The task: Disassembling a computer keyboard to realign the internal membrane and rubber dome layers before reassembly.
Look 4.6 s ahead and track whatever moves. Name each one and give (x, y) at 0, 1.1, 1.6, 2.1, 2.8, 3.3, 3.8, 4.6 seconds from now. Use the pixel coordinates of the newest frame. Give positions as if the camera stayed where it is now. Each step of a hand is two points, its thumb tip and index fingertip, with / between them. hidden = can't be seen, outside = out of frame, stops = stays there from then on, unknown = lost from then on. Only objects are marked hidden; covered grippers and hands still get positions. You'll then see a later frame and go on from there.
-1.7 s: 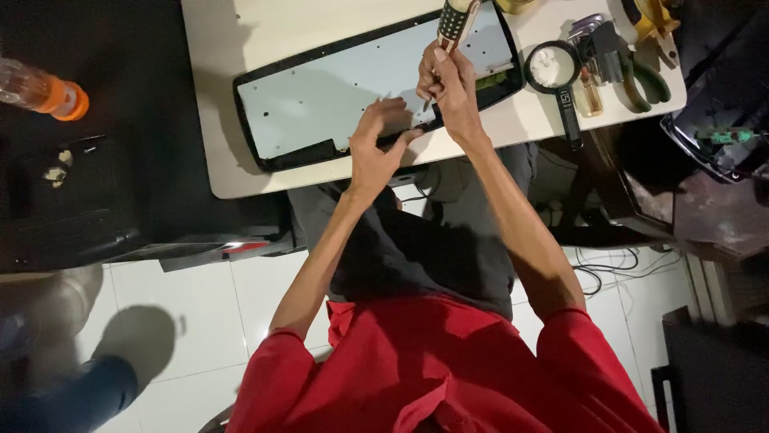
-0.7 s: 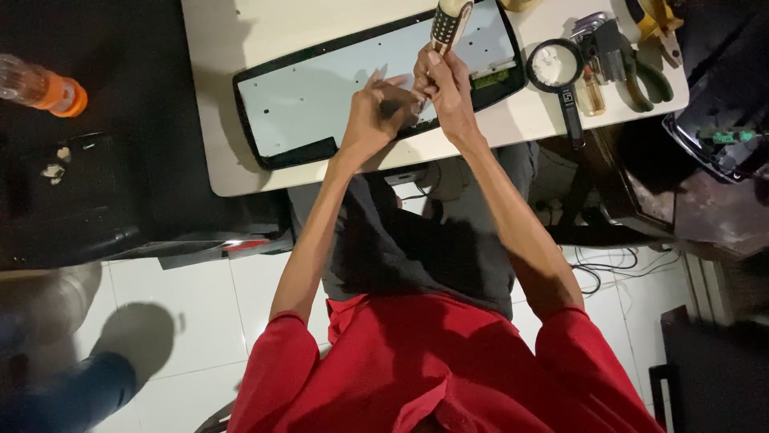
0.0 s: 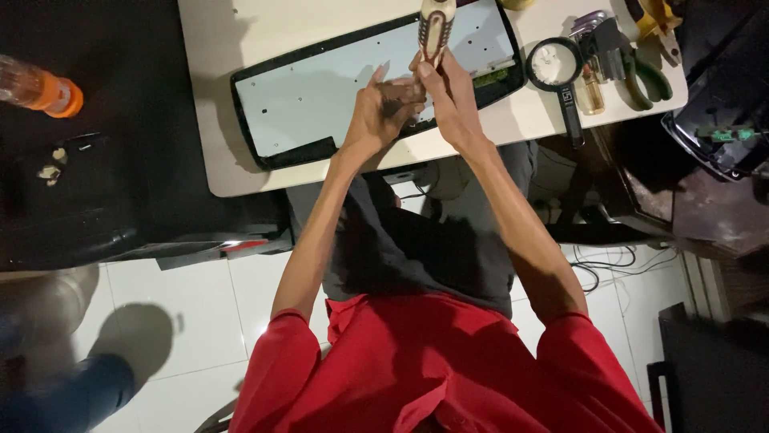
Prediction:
cream and brown screwdriver: (433, 42) (429, 77) (446, 63) (451, 71) (442, 68) (446, 59) (433, 57) (438, 55)
left hand: (421, 111)/(426, 106) (426, 124)/(421, 116) (424, 117)/(415, 118) (426, 117)/(428, 109) (430, 118)/(423, 115) (431, 115)/(421, 118) (425, 114)/(422, 109) (427, 114)/(425, 107)
right hand: (423, 69)/(411, 70) (426, 55)/(414, 59) (429, 38)/(412, 26) (450, 26)/(462, 64) (426, 27)/(440, 65) (428, 33)/(427, 30) (417, 50)/(418, 14) (419, 50)/(441, 11)

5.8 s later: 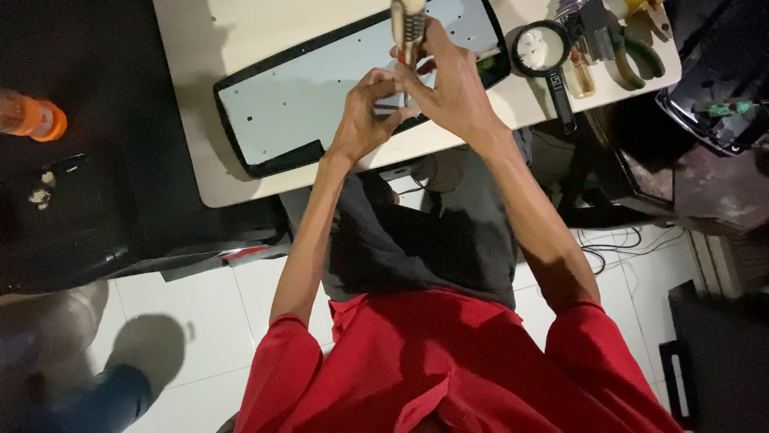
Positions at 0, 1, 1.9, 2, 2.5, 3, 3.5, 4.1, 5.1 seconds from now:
cream and brown screwdriver: (408, 42) (591, 33) (468, 45) (432, 53) (379, 78) (378, 77) (371, 77) (374, 73) (366, 77)
left hand: (415, 114)/(412, 92) (533, 72)/(515, 75) (337, 96)/(345, 82) (318, 111)/(326, 97) (368, 153)/(365, 135) (367, 144)/(370, 133) (369, 143)/(370, 134) (373, 152)/(369, 136) (361, 141)/(364, 133)
right hand: (395, 68)/(404, 33) (563, 36)/outside (440, 63)/(461, 26) (406, 78)/(421, 40) (358, 109)/(365, 73) (357, 109)/(365, 78) (353, 111)/(363, 79) (356, 110)/(366, 73) (343, 116)/(361, 83)

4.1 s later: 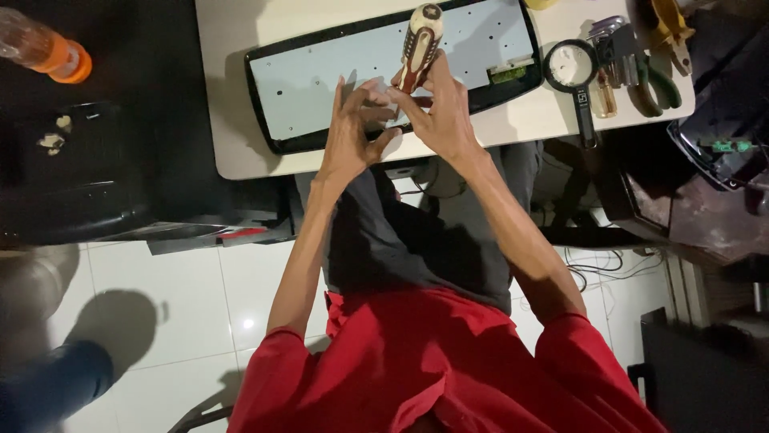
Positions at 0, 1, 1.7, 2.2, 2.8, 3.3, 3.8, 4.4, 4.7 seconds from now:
cream and brown screwdriver: (417, 57) (409, 59) (407, 79) (401, 76) (396, 59) (400, 84) (411, 58) (407, 71) (401, 86)
left hand: (397, 137)/(395, 121) (386, 125)/(391, 117) (399, 119)/(394, 121) (399, 119)/(393, 123) (399, 120)/(392, 125) (404, 120)/(384, 128) (402, 122)/(391, 128) stops
right hand: (391, 91)/(409, 55) (379, 94)/(404, 63) (395, 53)/(382, 49) (394, 37)/(382, 60) (380, 41)/(365, 29) (385, 66)/(399, 100) (402, 28)/(390, 39) (381, 53)/(389, 37) (377, 72)/(379, 82)

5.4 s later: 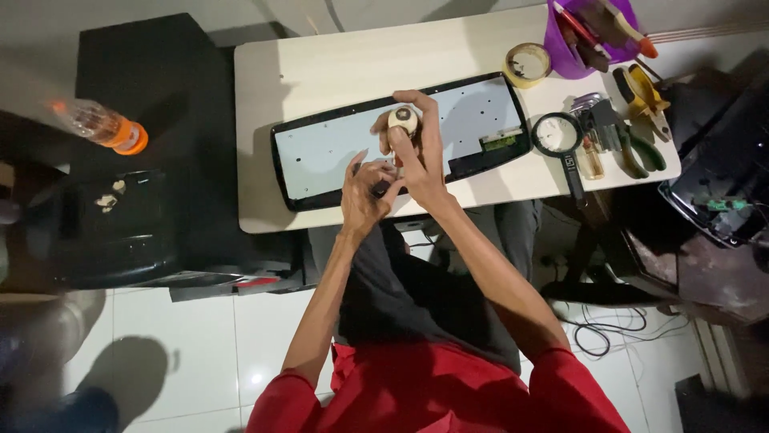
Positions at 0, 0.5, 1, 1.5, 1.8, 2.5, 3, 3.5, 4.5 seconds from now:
cream and brown screwdriver: (400, 135) (397, 133) (398, 139) (403, 134) (398, 139) (409, 128) (403, 125) (583, 95) (490, 107)
left hand: (408, 181)/(393, 184) (409, 179)/(390, 183) (401, 185)/(392, 187) (402, 185)/(390, 188) (405, 185)/(395, 185) (400, 182)/(395, 181) (401, 180)/(396, 176) (529, 155)/(520, 156) (421, 187)/(421, 186)
right hand: (396, 126)/(397, 92) (397, 118)/(384, 92) (394, 127)/(384, 117) (387, 123)/(395, 104) (408, 116)/(391, 103) (385, 122)/(392, 99) (390, 144)/(401, 149) (550, 101)/(551, 98) (464, 117)/(469, 110)

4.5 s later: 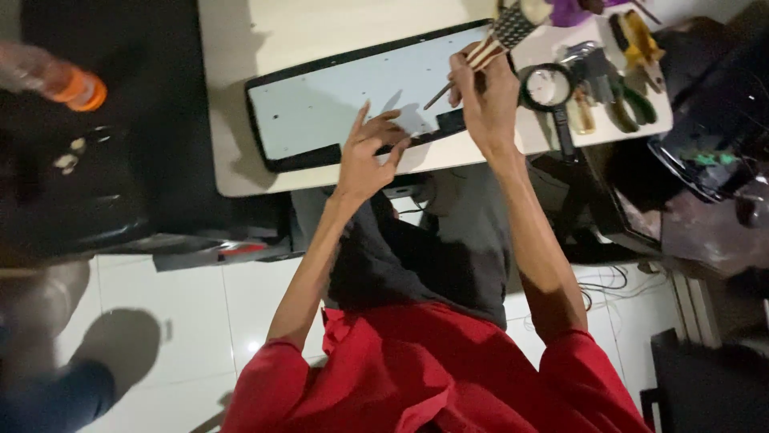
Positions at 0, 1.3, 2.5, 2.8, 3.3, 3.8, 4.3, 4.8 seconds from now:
cream and brown screwdriver: (483, 53) (362, 97) (345, 112) (351, 116) (345, 107) (330, 106) stops
left hand: (407, 146)/(407, 145) (357, 148)/(351, 143) (358, 147)/(355, 150) (360, 158)/(353, 157) (356, 156)/(354, 150) stops
right hand: (455, 64)/(460, 57) (339, 124)/(353, 109) (336, 88)/(330, 116) (338, 98)/(352, 113) (330, 97)/(327, 88) (313, 100)/(309, 82) (321, 93)/(323, 109) (325, 97)/(315, 79)

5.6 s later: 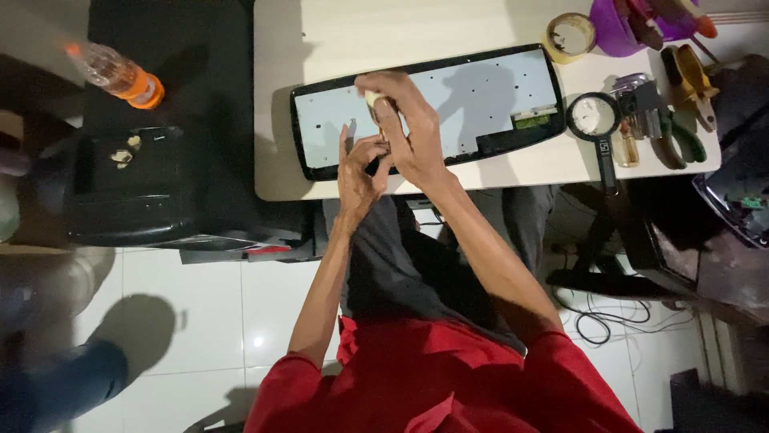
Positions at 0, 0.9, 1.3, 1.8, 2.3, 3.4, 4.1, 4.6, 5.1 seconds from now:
cream and brown screwdriver: (379, 113) (395, 99) (398, 111) (398, 102) (400, 116) (494, 70) (676, 114) (691, 114) (501, 76)
left hand: (394, 160)/(393, 157) (398, 161)/(391, 154) (396, 159)/(385, 159) (404, 165)/(393, 152) (400, 154)/(391, 153) (400, 149)/(391, 151) (593, 133)/(598, 124) (568, 125)/(573, 118) (457, 148)/(467, 136)
right hand: (375, 104)/(361, 87) (377, 113)/(389, 63) (373, 125)/(379, 95) (385, 124)/(394, 88) (384, 132)/(385, 110) (459, 110)/(468, 82) (649, 143)/(649, 124) (668, 138)/(652, 125) (488, 93)/(480, 84)

